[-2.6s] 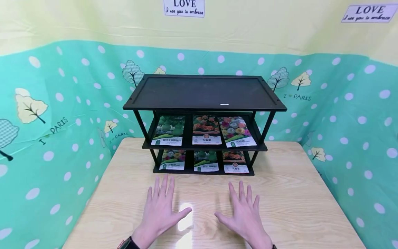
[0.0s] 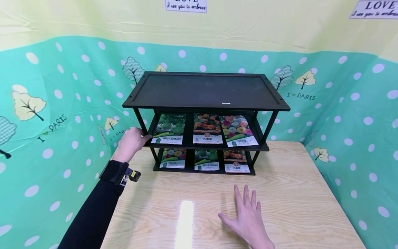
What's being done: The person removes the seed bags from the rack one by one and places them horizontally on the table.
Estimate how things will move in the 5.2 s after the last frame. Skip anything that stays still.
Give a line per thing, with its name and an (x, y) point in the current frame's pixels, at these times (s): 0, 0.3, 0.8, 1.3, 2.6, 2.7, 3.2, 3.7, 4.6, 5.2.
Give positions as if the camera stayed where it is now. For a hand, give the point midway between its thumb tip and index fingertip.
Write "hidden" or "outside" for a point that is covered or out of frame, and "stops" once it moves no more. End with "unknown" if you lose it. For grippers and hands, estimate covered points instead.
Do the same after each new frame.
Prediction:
right hand: (228, 201) (229, 202) (228, 202) (234, 194) (259, 131) (258, 131) (254, 140) (253, 143) stops

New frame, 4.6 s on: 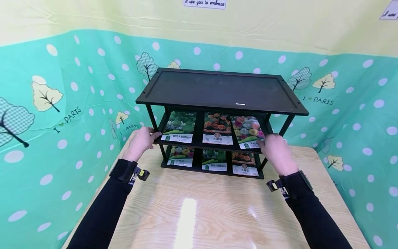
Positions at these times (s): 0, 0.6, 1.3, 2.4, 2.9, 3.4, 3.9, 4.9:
multicolored lisianthus flower seed bag: (248, 132) (249, 130) (248, 129) (255, 130) (258, 130) (261, 135) (264, 144) (275, 165)
right hand: (265, 146) (262, 145) (265, 143) (271, 143) (275, 145) (278, 151) (282, 157) (298, 179)

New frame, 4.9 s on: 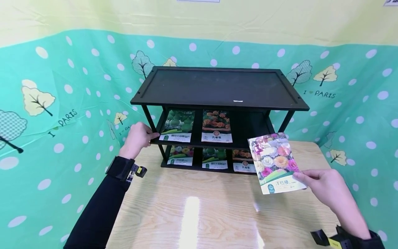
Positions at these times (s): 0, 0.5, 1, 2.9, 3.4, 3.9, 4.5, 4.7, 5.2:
multicolored lisianthus flower seed bag: (276, 163) (282, 183) (281, 197) hidden hidden (287, 200) stops
right hand: (300, 176) (308, 200) (303, 213) unknown

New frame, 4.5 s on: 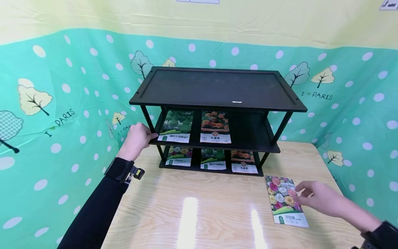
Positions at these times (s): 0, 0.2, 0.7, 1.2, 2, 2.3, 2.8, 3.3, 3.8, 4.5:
right hand: (296, 197) (293, 180) (278, 147) (264, 137) (251, 133) (249, 134) (240, 130) (238, 137) (235, 144) (229, 143)

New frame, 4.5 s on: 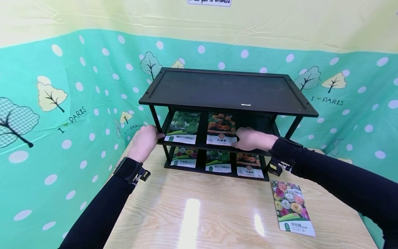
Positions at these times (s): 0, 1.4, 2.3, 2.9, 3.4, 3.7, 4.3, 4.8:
right hand: (236, 145) (232, 143) (234, 139) (235, 140) (237, 138) (238, 136) (238, 132) (240, 129)

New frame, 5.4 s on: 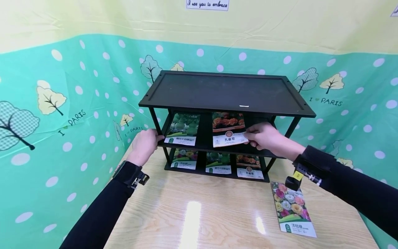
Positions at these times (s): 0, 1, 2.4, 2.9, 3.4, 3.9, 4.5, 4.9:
orange marigold seed bag: (229, 129) (240, 140) (263, 170) (263, 188) (263, 204) stops
right hand: (246, 135) (260, 154) (284, 190) (284, 208) (280, 224) (278, 222) (281, 225) (284, 225)

